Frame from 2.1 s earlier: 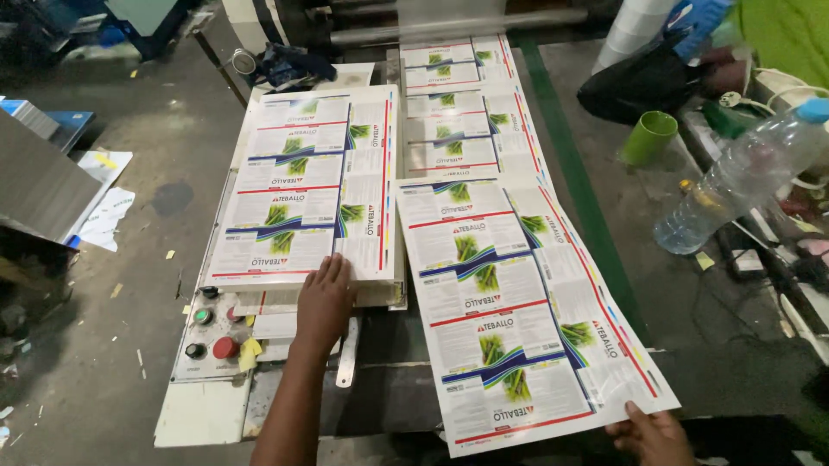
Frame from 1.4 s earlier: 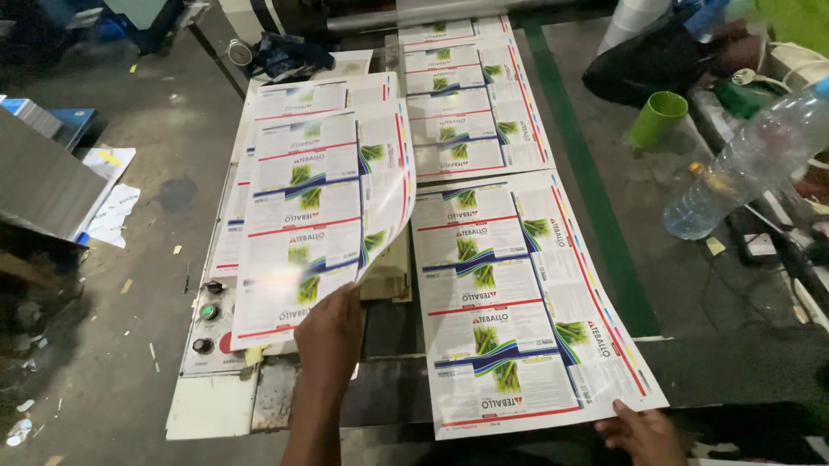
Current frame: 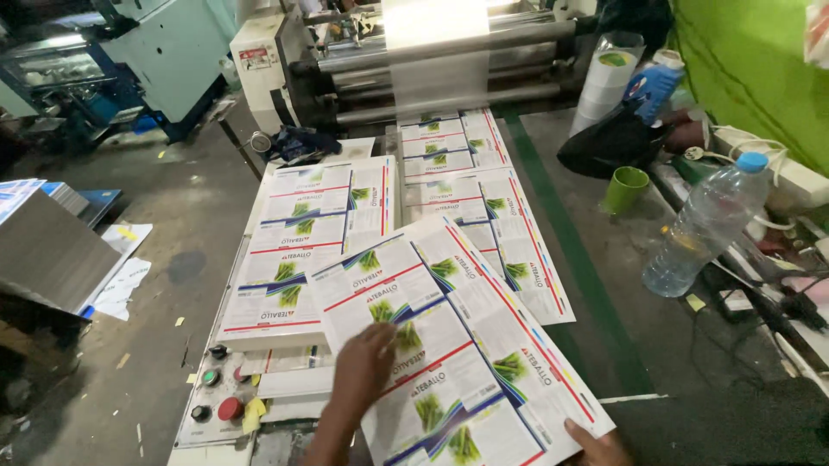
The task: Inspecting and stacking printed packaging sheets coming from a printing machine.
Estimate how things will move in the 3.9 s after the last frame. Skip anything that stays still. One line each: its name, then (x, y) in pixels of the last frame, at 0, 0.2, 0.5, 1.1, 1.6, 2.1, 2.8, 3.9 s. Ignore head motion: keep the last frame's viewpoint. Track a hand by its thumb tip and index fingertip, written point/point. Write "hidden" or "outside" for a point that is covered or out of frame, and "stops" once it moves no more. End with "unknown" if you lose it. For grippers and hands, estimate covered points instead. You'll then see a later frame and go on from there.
printed packaging sheet: (447, 349) (461, 353) (476, 357) (512, 366) (499, 316) (452, 165) stops
printed packaging sheet: (315, 239) (315, 239) (315, 239) (320, 279) (322, 295) (353, 316) (468, 353) (511, 339)
printed packaging sheet: hidden hidden hidden hidden hidden (323, 200) (323, 200) (327, 277)
left hand: (397, 348)/(394, 333) (361, 318)/(343, 297) (363, 330)/(342, 299) (340, 338)/(337, 333) (367, 356)/(364, 348) (422, 387)/(418, 368) (375, 339)/(373, 321) (363, 345)/(360, 340)

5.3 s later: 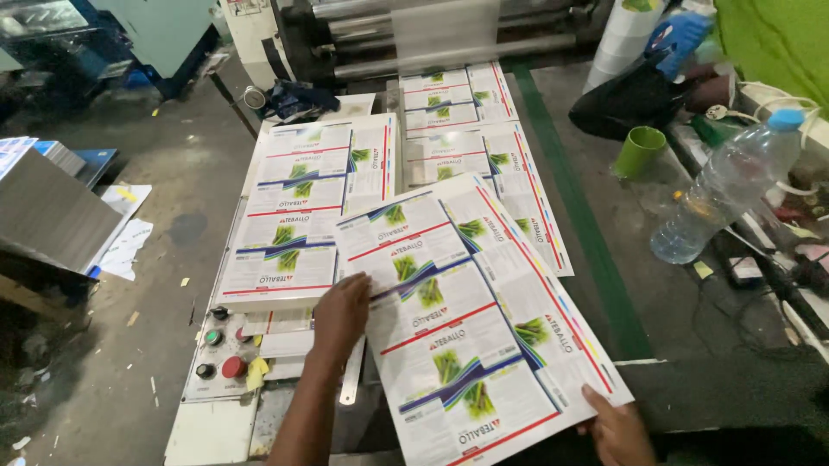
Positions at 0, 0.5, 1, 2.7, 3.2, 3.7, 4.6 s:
printed packaging sheet: (466, 311) (518, 312) (504, 321) (445, 154) stops
printed packaging sheet: (315, 205) (308, 204) (310, 238) hidden hidden (511, 320) (431, 130)
printed packaging sheet: hidden hidden hidden (307, 209) (307, 209) (316, 238) (316, 240)
left hand: (373, 293)/(374, 282) (358, 293)/(340, 267) (340, 296)/(337, 288) (361, 287)/(341, 263) (342, 276)/(341, 274) (339, 308)/(339, 302) (354, 305)/(351, 296)
right hand: (586, 389)/(583, 376) (615, 357)/(615, 344) (618, 414)/(622, 399) unknown

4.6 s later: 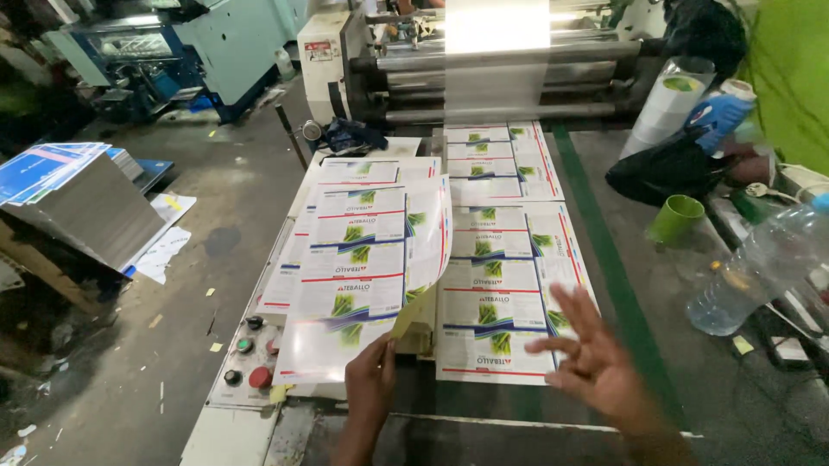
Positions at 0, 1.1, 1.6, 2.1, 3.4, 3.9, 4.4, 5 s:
printed packaging sheet: (369, 274) hidden hidden (528, 336) (474, 198) stops
printed packaging sheet: hidden (357, 230) (362, 244) (360, 264) (508, 334) (522, 352) (536, 369) (529, 306)
printed packaging sheet: hidden hidden hidden hidden (349, 235) (358, 238) (359, 255) (366, 276)
left hand: (392, 344)/(390, 334) (402, 324)/(394, 307) (370, 317)/(375, 311) (371, 332)/(371, 321) (409, 321)/(407, 307) (395, 322)/(385, 304) (371, 308)/(371, 303) (385, 339)/(384, 329)

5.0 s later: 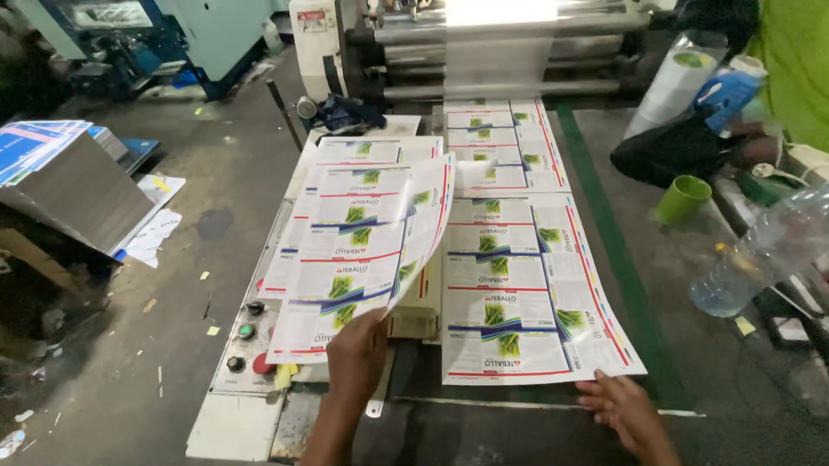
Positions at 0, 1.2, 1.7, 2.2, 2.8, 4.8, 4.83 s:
printed packaging sheet: (528, 282) (502, 174) (502, 174) (502, 174) (502, 174) hidden hidden
printed packaging sheet: (363, 256) hidden hidden (535, 338) (490, 112) stops
printed packaging sheet: hidden (352, 215) (359, 215) (358, 227) (356, 221) (542, 320) (539, 318)
left hand: (385, 321)/(383, 310) (392, 296)/(390, 274) (392, 298)/(381, 290) (378, 291)/(377, 289) (376, 300)/(376, 300) (396, 311)/(384, 284) (395, 313)/(385, 286)

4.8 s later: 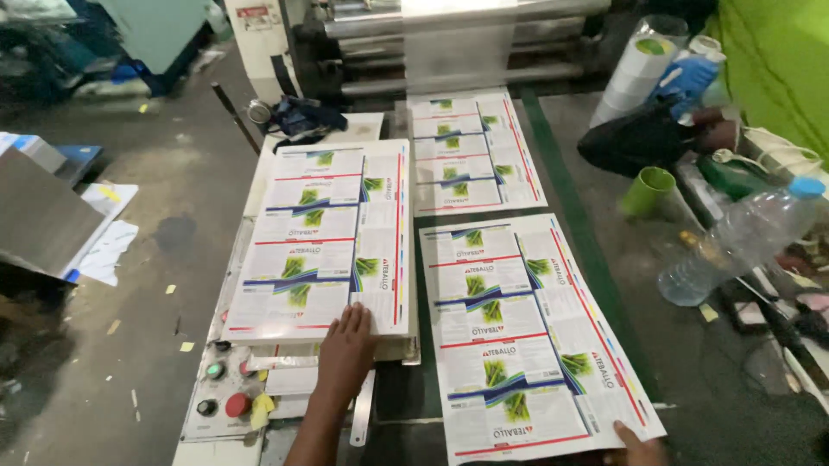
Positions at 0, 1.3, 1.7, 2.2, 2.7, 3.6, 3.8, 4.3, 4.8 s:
printed packaging sheet: (521, 330) (441, 154) (441, 154) (441, 154) (441, 154) (441, 154) (441, 154) (441, 154) hidden
printed packaging sheet: (326, 237) (330, 239) (343, 260) (465, 308) (513, 323) (501, 245) stops
printed packaging sheet: hidden hidden hidden (311, 238) (332, 247) (362, 271) (396, 298) (462, 305) (524, 327)
left hand: (376, 339)/(364, 311) (365, 320)/(368, 310) (425, 361)/(424, 339) (387, 348)/(390, 334) (366, 338)/(363, 322) (425, 352)/(425, 340) (464, 392)/(465, 376) (379, 333)/(381, 319) (352, 328)/(354, 316)
right hand: (613, 434)/(619, 420) (581, 386)/(553, 378) (457, 367)/(450, 360) (561, 408)/(555, 401) (596, 424)/(595, 414) (498, 376)/(493, 363) (472, 379)/(469, 359) unknown

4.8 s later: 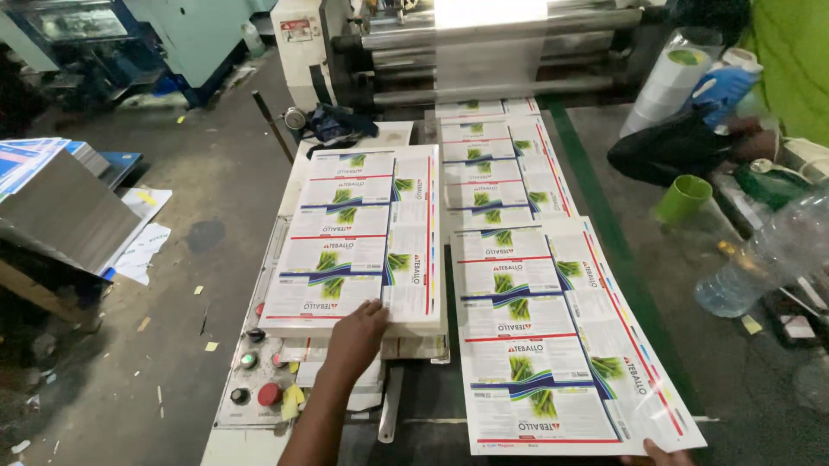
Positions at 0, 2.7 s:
printed packaging sheet: (554, 330) (516, 173)
printed packaging sheet: (359, 236) (567, 334)

